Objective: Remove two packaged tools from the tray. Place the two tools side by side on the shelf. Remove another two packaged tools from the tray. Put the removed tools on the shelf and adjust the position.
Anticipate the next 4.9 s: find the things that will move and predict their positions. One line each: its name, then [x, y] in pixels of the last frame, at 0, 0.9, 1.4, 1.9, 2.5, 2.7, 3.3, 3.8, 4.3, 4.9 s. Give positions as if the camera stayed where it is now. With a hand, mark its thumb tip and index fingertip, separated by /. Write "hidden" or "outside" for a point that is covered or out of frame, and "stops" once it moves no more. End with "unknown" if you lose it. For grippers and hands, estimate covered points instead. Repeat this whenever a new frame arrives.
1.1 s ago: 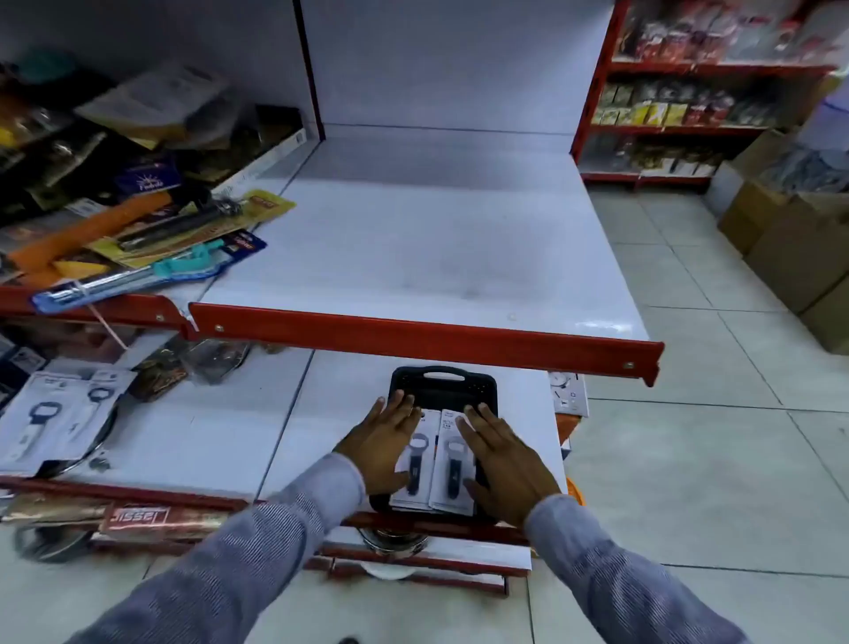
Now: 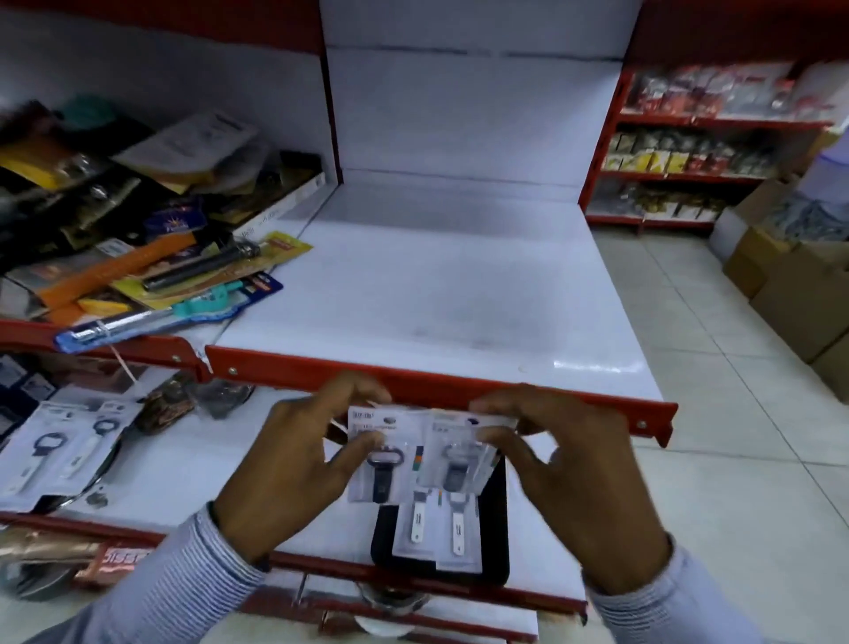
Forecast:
packaged black bottle opener: [385, 457] [399, 309] stops
packaged black bottle opener: [464, 454] [475, 332] stops
packaged white bottle opener: [418, 511] [418, 511] [422, 498] [418, 513] [405, 495] [428, 455] [535, 319] [537, 334] [542, 347] [547, 348]
packaged white bottle opener: [459, 527] [459, 527] [457, 510] [457, 515] [474, 485] [509, 432] [617, 318] [615, 340] [621, 359] [623, 360]
left hand: [386, 437]/[389, 409] [409, 295]/[392, 237] [426, 520]/[438, 482] [411, 525]/[422, 446] [404, 490]/[414, 476] [425, 442]/[412, 400] [530, 279]/[520, 252] [529, 358]/[539, 307] [534, 373]/[536, 315] [530, 367]/[532, 306]
right hand: [482, 437]/[473, 413] [471, 288]/[497, 220] [492, 525]/[462, 478] [473, 541]/[470, 458] [485, 478]/[470, 459] [509, 417]/[510, 381] [620, 270]/[618, 264] [585, 345]/[583, 315] [581, 366]/[579, 331] [578, 364]/[567, 314]

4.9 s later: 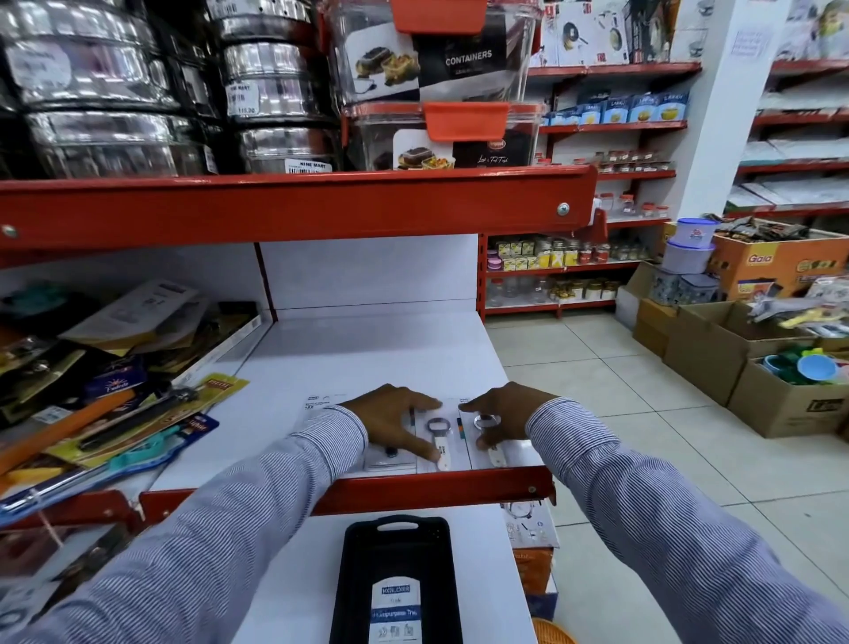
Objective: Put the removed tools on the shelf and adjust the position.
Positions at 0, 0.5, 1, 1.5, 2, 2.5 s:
packaged black bottle opener: [321, 406] [321, 406] [321, 406] [316, 439] [336, 443] [337, 444]
left hand: [436, 456]/[436, 402] [395, 456]/[393, 403] [402, 463]/[402, 407] [324, 441]/[335, 407] [346, 449]/[355, 410] [349, 445]/[352, 411]
right hand: [476, 445]/[465, 404] [456, 458]/[449, 412] stops

